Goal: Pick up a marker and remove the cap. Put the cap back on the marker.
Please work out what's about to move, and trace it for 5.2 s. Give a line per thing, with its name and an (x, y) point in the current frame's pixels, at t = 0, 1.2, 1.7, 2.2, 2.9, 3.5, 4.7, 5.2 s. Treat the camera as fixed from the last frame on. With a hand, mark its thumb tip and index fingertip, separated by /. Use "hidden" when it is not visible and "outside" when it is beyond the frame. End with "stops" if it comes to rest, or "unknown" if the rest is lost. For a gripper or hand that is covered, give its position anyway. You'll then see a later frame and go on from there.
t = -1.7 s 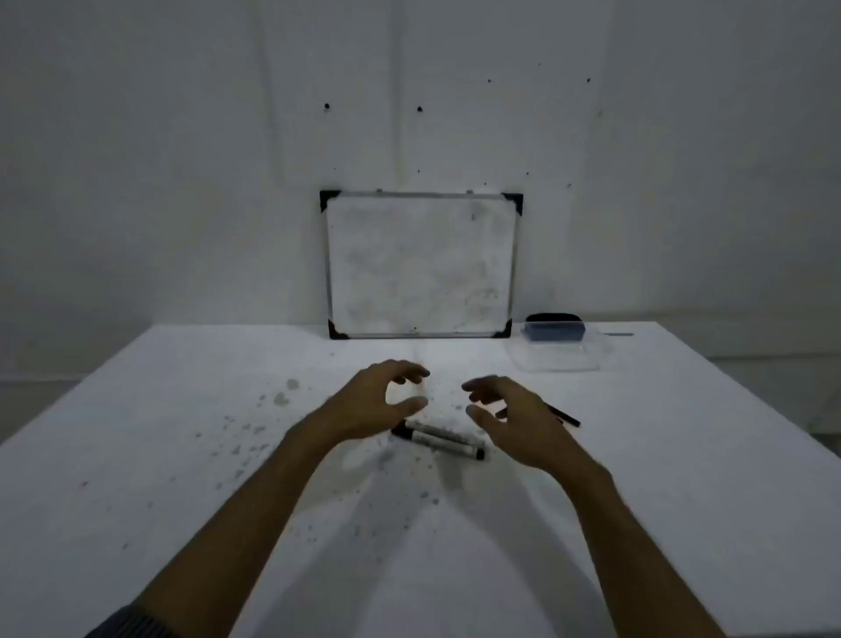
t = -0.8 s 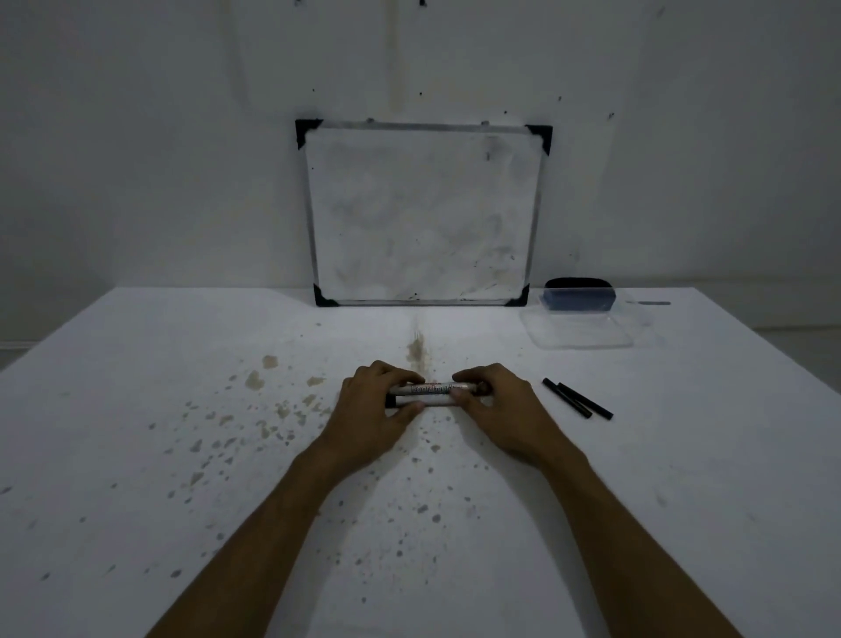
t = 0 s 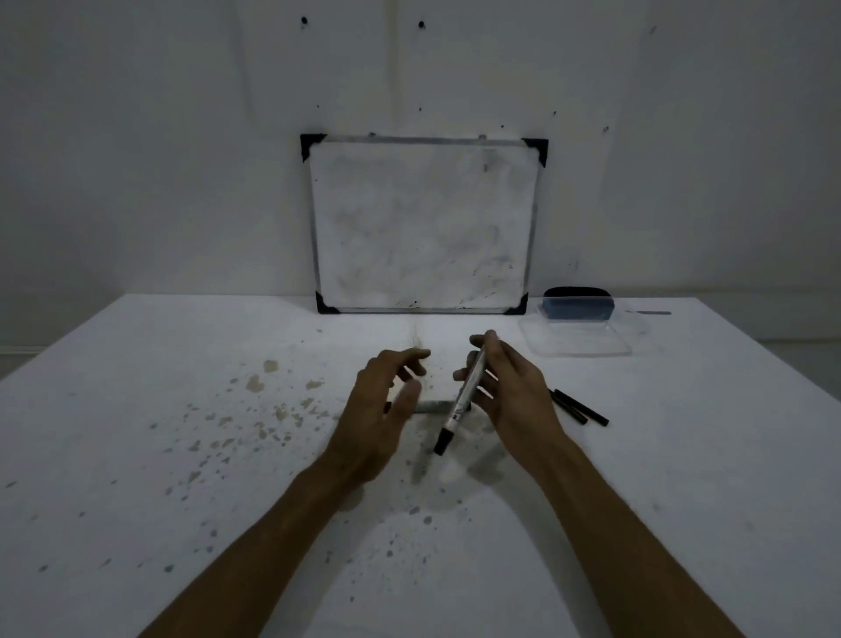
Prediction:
marker with red-printed label and black cap: (461, 400) (453, 402) (451, 403) (435, 419) (421, 434) (393, 395) (393, 366) (436, 404)
left hand: (415, 379)/(426, 351) (447, 402)/(452, 389) (451, 415)/(455, 388) (432, 415)/(445, 411) (423, 423)/(422, 455) (393, 384)/(409, 390) (408, 360)/(423, 368) (472, 406)/(479, 405)
right hand: (488, 336)/(467, 343) (482, 360)/(482, 411) (472, 356)/(479, 417) (457, 366)/(463, 427) (455, 383)/(451, 401) (475, 378)/(488, 382) (508, 347)/(456, 364) (482, 359)/(448, 365)

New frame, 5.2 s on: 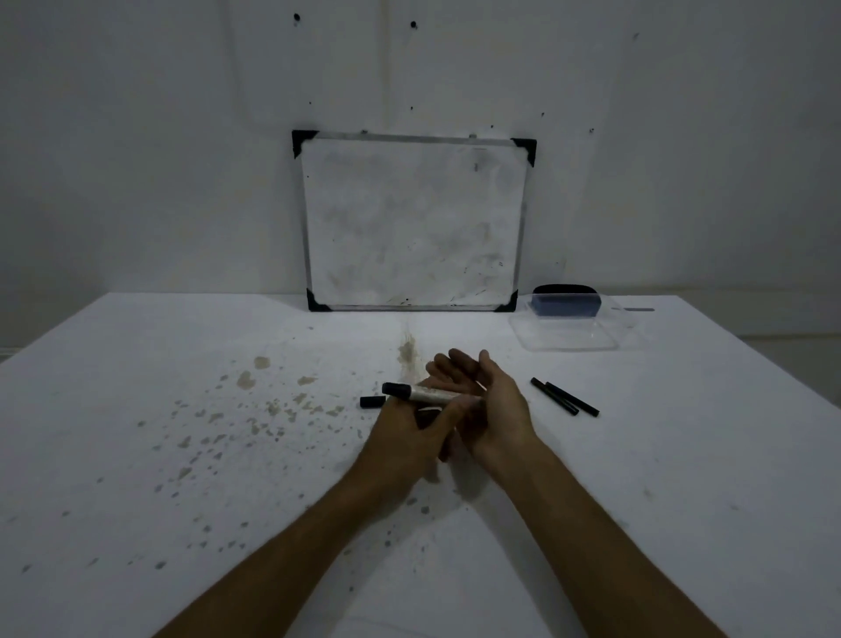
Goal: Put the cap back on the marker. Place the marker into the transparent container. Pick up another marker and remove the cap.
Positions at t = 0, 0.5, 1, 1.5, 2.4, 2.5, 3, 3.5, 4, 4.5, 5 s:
marker with red-printed label and black cap: (431, 396) (377, 355) (385, 344) (405, 428) (402, 433) (402, 433) (402, 433) (406, 421) (414, 381) (428, 417) (423, 425)
black ink cartridge: hidden hidden (468, 342) (489, 370) (565, 309) (560, 317) (559, 329) stops
black ink cartridge: (553, 396) (553, 396) (553, 396) (553, 396) (553, 396) (553, 396) (553, 396) (553, 396) (553, 396) (555, 395) (525, 379)
left hand: (469, 394)/(475, 394) (392, 344)/(409, 354) (380, 354)/(392, 376) (413, 432)/(422, 411) (511, 354)/(502, 329) (511, 355)/(502, 329) (494, 313)/(488, 311) (398, 370)/(398, 366) (382, 350)/(401, 337) (453, 375)/(459, 410) (454, 379)/(458, 414)
right hand: (476, 351)/(442, 358) (446, 358)/(433, 359) (483, 354)/(476, 338) (495, 372)/(490, 363) (573, 311)/(572, 309) (567, 318)/(568, 316) (561, 304)/(557, 302) (425, 418)/(423, 401) (427, 403)/(420, 413) (569, 402)/(578, 396) (543, 394)/(545, 397)

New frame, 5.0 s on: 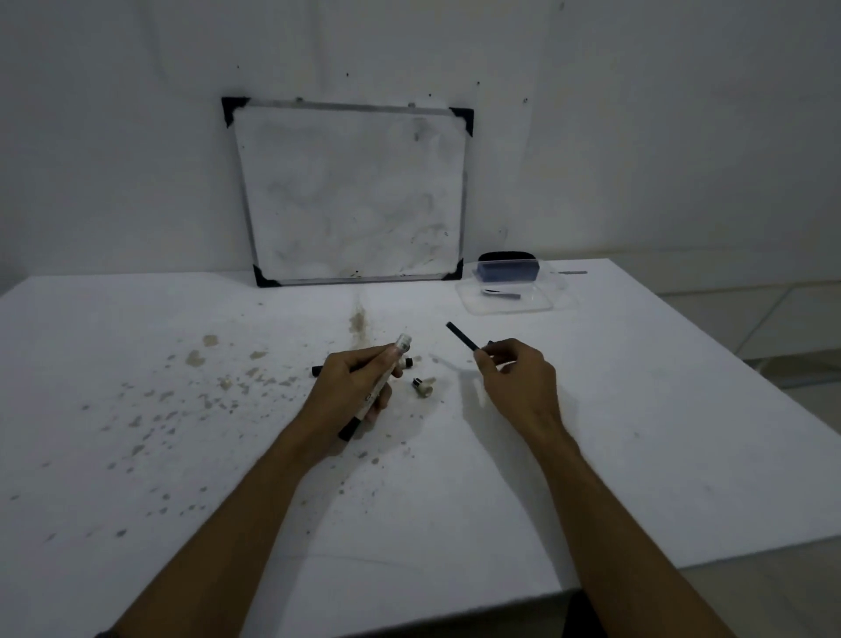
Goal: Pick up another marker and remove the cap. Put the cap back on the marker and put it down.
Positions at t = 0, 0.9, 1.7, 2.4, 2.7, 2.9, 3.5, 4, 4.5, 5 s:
marker with red-printed label and black cap: (374, 388) (363, 357) (363, 363) (356, 365) (362, 369) (365, 371) (368, 369) (365, 370) (357, 346) (378, 310)
small whitish marker end plug: (422, 387) (422, 387) (422, 387) (424, 386) (415, 332) (406, 329) (399, 338) (391, 343) (334, 293) (350, 273)
black ink cartridge: (467, 341) (410, 324) (387, 334) hidden hidden hidden hidden hidden hidden hidden
left hand: (396, 343)/(402, 374) (376, 348)/(376, 324) (366, 347)/(379, 340) (367, 344)/(377, 331) (374, 349)/(382, 336) (378, 355)/(383, 339) (374, 356)/(387, 343) (368, 354)/(387, 354) (340, 311)/(358, 317) (354, 292)/(359, 303)
right hand: (481, 352)/(483, 355) (421, 319)/(414, 317) (397, 327)/(394, 316) (413, 388)/(417, 381) (421, 328)/(409, 324) (415, 328)/(407, 325) (402, 334)/(397, 327) (397, 340)/(390, 336) (380, 325)/(393, 315) (388, 319)/(390, 315)

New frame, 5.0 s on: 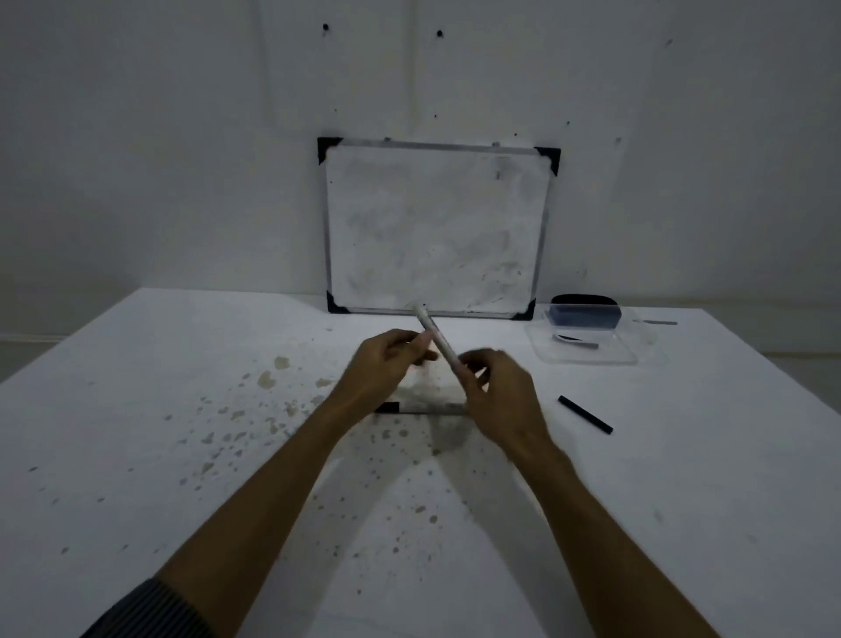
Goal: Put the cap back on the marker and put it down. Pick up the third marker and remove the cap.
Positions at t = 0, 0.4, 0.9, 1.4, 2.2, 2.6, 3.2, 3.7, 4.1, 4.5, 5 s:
marker with red-printed label and black cap: (447, 351) (426, 331) (425, 338) stops
white marker with black ends: (427, 408) (427, 408) (427, 408) (441, 386) (445, 391) (466, 402) (443, 394) (449, 382) (451, 376) (472, 372) (472, 372)
small whitish marker end plug: (422, 310) (395, 328) (387, 337) stops
small black marker end cap: (472, 409) (472, 409) (472, 409) (488, 404) hidden hidden (461, 345) (434, 363) (409, 384) hidden hidden
left hand: (425, 333)/(428, 342) (378, 373)/(372, 353) (377, 372)/(375, 358) (396, 355)/(401, 352) (442, 393)/(448, 389) (461, 407)/(465, 389) (441, 367)/(444, 377) (430, 362)/(431, 357) (412, 361)/(418, 390) (433, 370)/(439, 393) (432, 366)/(439, 416)
right hand: (457, 363)/(459, 358) (443, 329)/(446, 325) (445, 348)/(437, 344) (458, 392)/(456, 390) (475, 369)/(462, 401) (500, 371)/(494, 413) (464, 369)/(451, 384) (451, 374)/(440, 372) (459, 377)/(458, 373) (465, 367)/(449, 378) (448, 370)/(441, 388)

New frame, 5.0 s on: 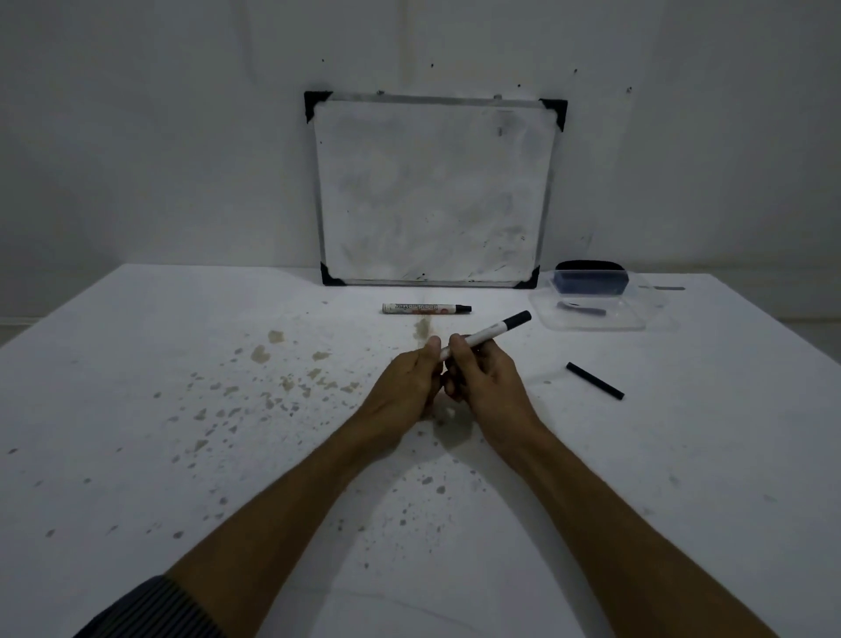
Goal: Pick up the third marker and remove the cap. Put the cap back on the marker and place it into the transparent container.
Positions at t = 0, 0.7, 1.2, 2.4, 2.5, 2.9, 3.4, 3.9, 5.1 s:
white marker with black ends: (477, 338) (485, 337) (485, 349) (505, 345) (506, 345) (517, 331) (451, 350) (511, 328) (490, 368)
black ink cartridge: hidden hidden hidden hidden hidden hidden (411, 393) (445, 368) (485, 349)
left hand: (436, 332)/(444, 384) (437, 335)/(432, 371) (448, 353)/(443, 361) (420, 365)/(411, 358) (418, 364)/(411, 356) (414, 332)/(450, 343) (422, 351)/(466, 349) (447, 358)/(471, 372) (489, 347)/(489, 341)
right hand: (453, 336)/(446, 355) (461, 330)/(455, 353) (467, 332)/(452, 364) (485, 328)/(466, 350) (485, 328)/(469, 349) (492, 317)/(475, 337) (416, 365)/(429, 371) (479, 326)/(475, 341) (571, 345)/(576, 350)

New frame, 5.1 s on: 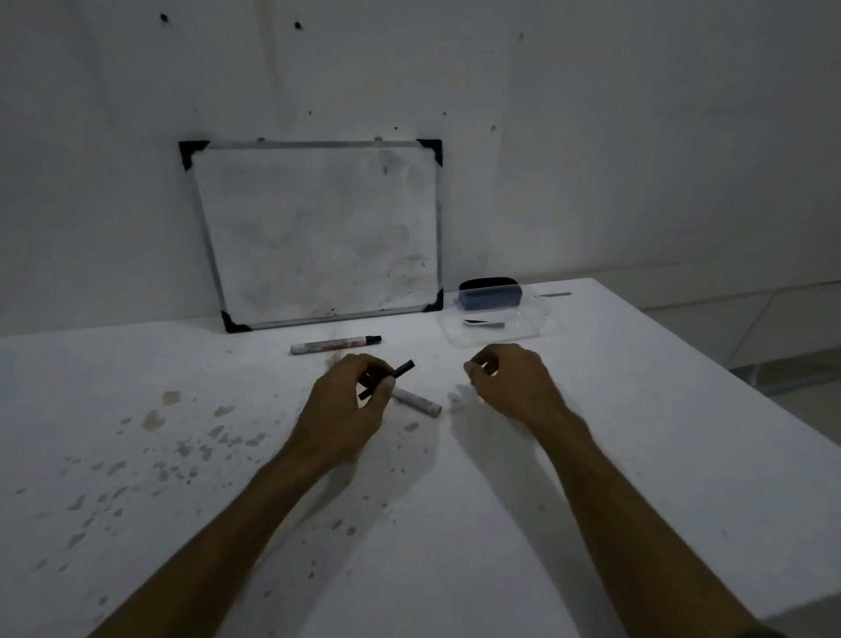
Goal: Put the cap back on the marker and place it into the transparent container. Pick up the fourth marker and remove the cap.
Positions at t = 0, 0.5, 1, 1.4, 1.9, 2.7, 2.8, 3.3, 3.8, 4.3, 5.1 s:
white marker with black ends: (401, 396) (401, 396) (401, 396) (401, 396) (383, 404) (282, 402) (285, 402) (318, 398) (318, 404) (275, 399) (316, 404)
small black marker end cap: hidden hidden hidden hidden hidden (323, 409) (323, 409) (323, 409) (323, 409) (323, 409) (355, 376)
black ink cartridge: (386, 380) (497, 300) (494, 315) (485, 320) stops
black ink cartridge: (496, 392) (496, 392) (496, 392) (496, 392) (499, 393) (358, 337) (356, 339) (370, 355) (353, 364) hidden hidden
left hand: (389, 378)/(390, 371) (498, 297)/(494, 297) (490, 302)/(487, 300) (473, 337)/(475, 329) (424, 395)/(430, 387) (285, 369)/(305, 379) (288, 369)/(308, 373) (327, 386)/(329, 365) (321, 385)/(335, 385) (272, 365)/(293, 376) (325, 388)/(330, 375)
right hand: (469, 363)/(476, 366) (536, 353)/(552, 341) (534, 350)/(552, 339) (507, 379)/(515, 373) (505, 402)/(514, 394) (375, 332)/(376, 327) (374, 334)/(375, 329) (378, 346)/(377, 344) (368, 345)/(365, 332) (331, 378)/(327, 354) (361, 365)/(353, 364)

